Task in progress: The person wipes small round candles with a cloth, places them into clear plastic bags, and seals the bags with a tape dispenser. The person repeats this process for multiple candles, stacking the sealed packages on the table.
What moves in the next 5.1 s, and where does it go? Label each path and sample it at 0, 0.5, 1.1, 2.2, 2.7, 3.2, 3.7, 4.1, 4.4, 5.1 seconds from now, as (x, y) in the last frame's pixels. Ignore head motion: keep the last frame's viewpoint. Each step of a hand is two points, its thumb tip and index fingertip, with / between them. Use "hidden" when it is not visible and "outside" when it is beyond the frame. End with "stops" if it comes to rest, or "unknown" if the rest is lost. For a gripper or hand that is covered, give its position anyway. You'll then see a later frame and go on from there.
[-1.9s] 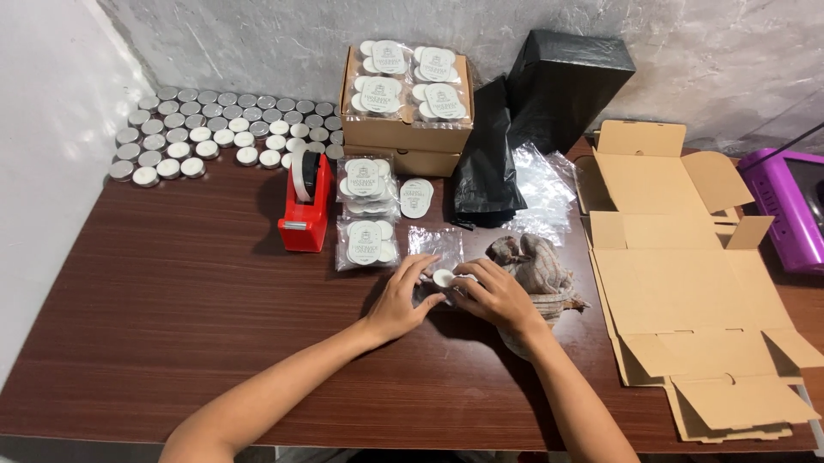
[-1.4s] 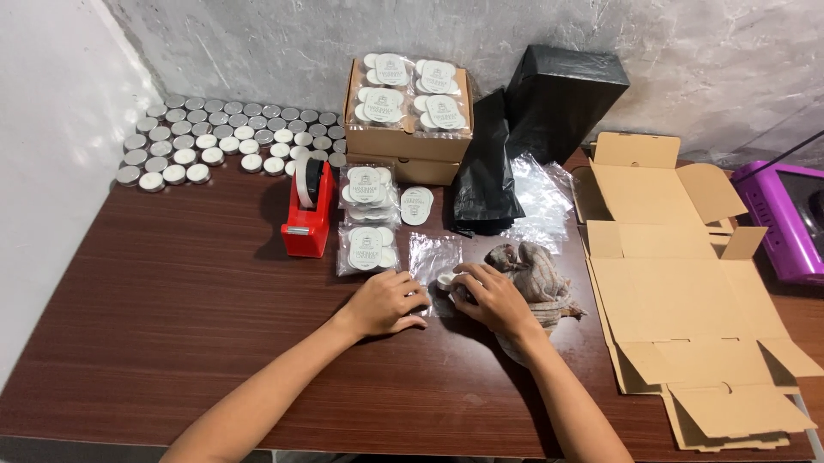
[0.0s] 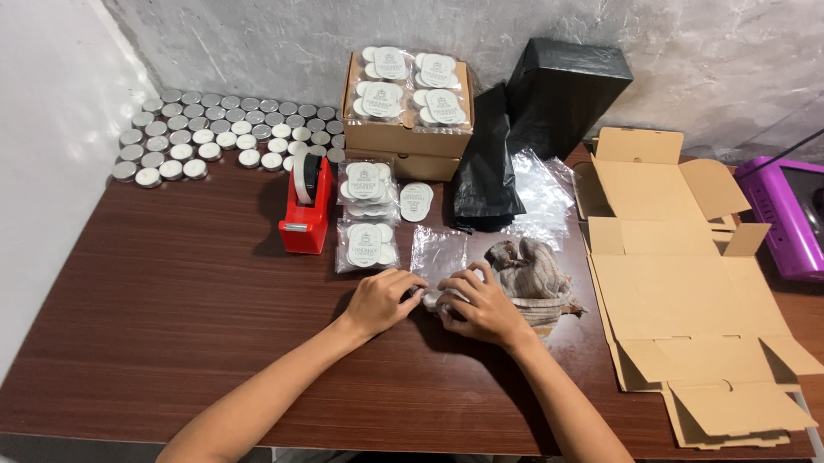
small round white candle: (434, 301) (439, 275) (440, 266) (455, 253) (449, 247) (445, 245) stops
left hand: (422, 290)/(423, 286) (420, 291)/(424, 286) (419, 303)/(423, 295) (422, 313)/(426, 307) (422, 310)/(425, 304) (419, 307)/(420, 301) (428, 320)/(422, 310) (273, 169)/(271, 166) (259, 176)/(236, 151) (248, 173)/(233, 159)
right hand: (440, 306)/(442, 302) (445, 293)/(452, 294) (442, 292)/(444, 283) (447, 284)/(456, 274) (444, 286)/(461, 246) (435, 296)/(454, 247) (434, 299)/(446, 252) (434, 296)/(439, 252) (432, 295)/(439, 251) (458, 277)/(457, 245)

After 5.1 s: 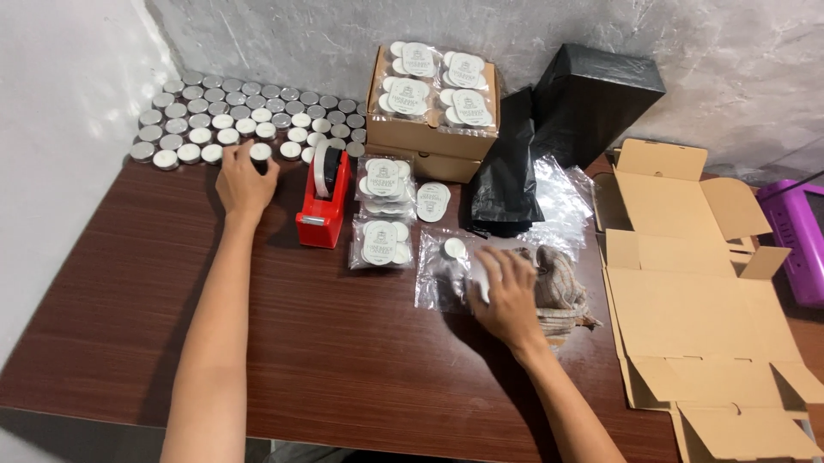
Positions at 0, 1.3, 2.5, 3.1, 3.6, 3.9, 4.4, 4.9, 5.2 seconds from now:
small round white candle: (260, 153) (470, 278) (465, 279) (462, 279) (462, 273) (463, 273) (465, 277) stops
stained checked cloth: (556, 292) (529, 304) stops
left hand: (267, 162)/(253, 146) (469, 292)/(470, 264) (466, 294)/(461, 270) (464, 290)/(465, 270) stops
right hand: (473, 281)/(475, 249) (479, 270)/(474, 267) (475, 279)/(463, 266) (477, 285)/(460, 279) (461, 293)/(457, 288) (465, 289)/(467, 282) (474, 274)/(470, 268) stops

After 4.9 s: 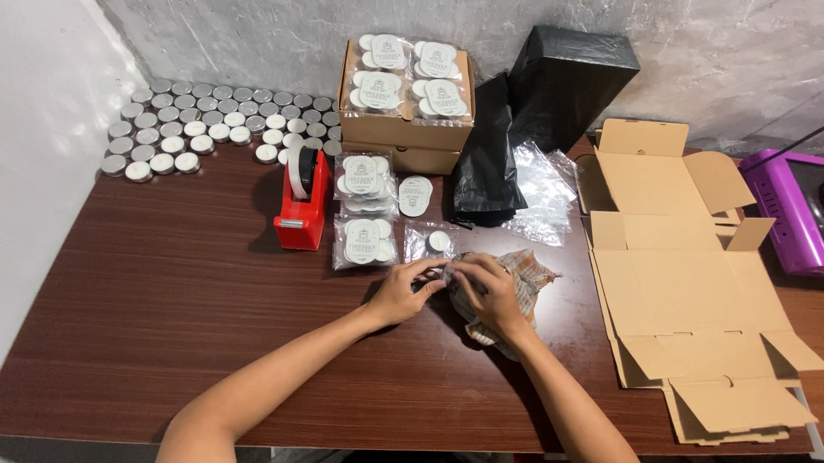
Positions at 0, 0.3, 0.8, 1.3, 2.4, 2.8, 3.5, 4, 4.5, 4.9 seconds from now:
right hand: (455, 270)/(448, 265) (456, 271)/(449, 264) (447, 289)/(446, 287) (456, 271)/(453, 266) (454, 268)/(451, 265) (453, 269)/(448, 267) (445, 281)/(440, 274) (447, 282)/(448, 277) (457, 268)/(458, 260) (455, 267)/(451, 259)

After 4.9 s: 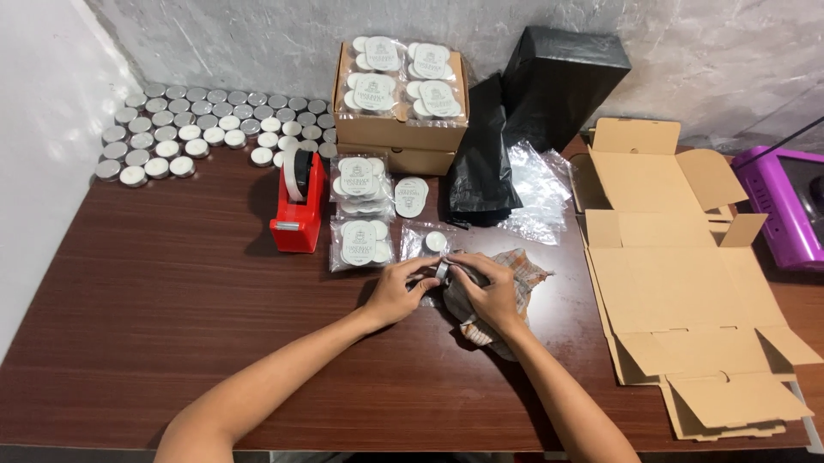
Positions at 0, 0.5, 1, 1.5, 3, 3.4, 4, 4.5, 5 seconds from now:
small round white candle: (442, 270) (439, 273) (431, 265) (429, 262) (424, 267) (432, 266) (431, 266) (434, 269) (440, 271)
right hand: (452, 267)/(448, 259) (449, 272)/(443, 267) (444, 270)/(436, 262) (451, 274)/(435, 265) (450, 275)/(435, 271) (452, 266)/(435, 258) (454, 269)/(436, 264) (444, 289)/(444, 293) (454, 268)/(451, 261)

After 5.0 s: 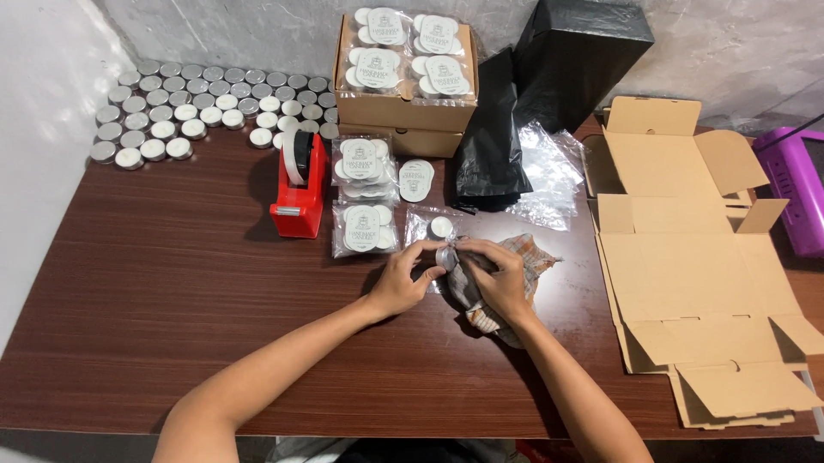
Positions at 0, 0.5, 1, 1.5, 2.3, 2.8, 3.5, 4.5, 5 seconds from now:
stained checked cloth: (514, 277) (515, 276) (514, 275) (513, 277) (512, 277) (512, 276) (516, 279) (535, 281) (543, 282)
right hand: (460, 255)/(457, 248) (457, 255)/(452, 248) (450, 275)/(453, 258) (457, 259)/(452, 252) (445, 272)/(442, 274) (446, 276)/(450, 276) (459, 254)/(459, 244) (471, 266)/(480, 234) (453, 276)/(455, 258)

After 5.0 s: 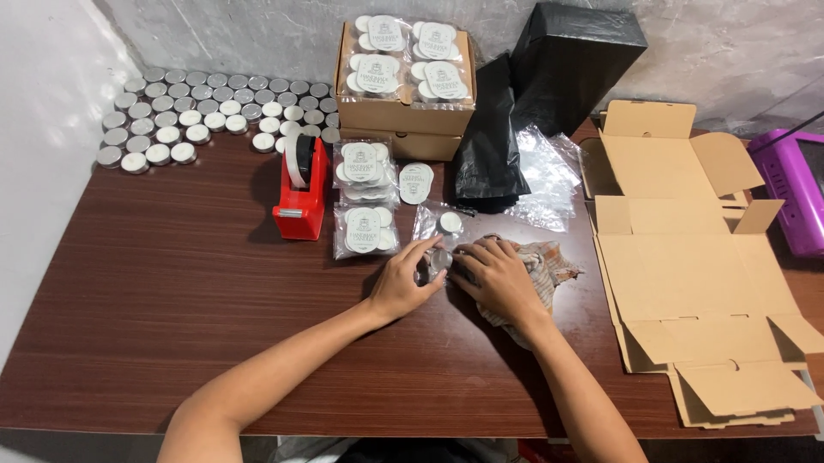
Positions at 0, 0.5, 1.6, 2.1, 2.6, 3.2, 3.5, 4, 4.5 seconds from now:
clear plastic bag: (436, 240) (436, 240) (436, 250) (436, 248) (436, 249) (435, 247) (433, 245) (437, 252) (444, 259)
small round white candle: (449, 223) (449, 223) (449, 223) (449, 223) (449, 223) (449, 223) (449, 223) (443, 233) (457, 239)
small round white candle: (440, 260) (443, 265) (466, 250) (460, 252) (444, 279) (441, 270) (429, 243) (433, 255) (435, 236)
left hand: (445, 272)/(443, 236) (446, 279)/(449, 244) (433, 298)/(428, 272) (427, 281)/(421, 276) (425, 278)/(422, 272) (424, 281)/(419, 273) (420, 278)/(418, 271) (431, 287)/(429, 291) (434, 296)/(429, 297)
right hand: (453, 277)/(455, 259) (462, 273)/(456, 256) (471, 263)/(476, 256) (465, 264)/(471, 256) (451, 285)/(455, 279) (443, 282)/(451, 280) (439, 284)/(448, 274) (446, 276)/(444, 269) (441, 275)/(437, 255)

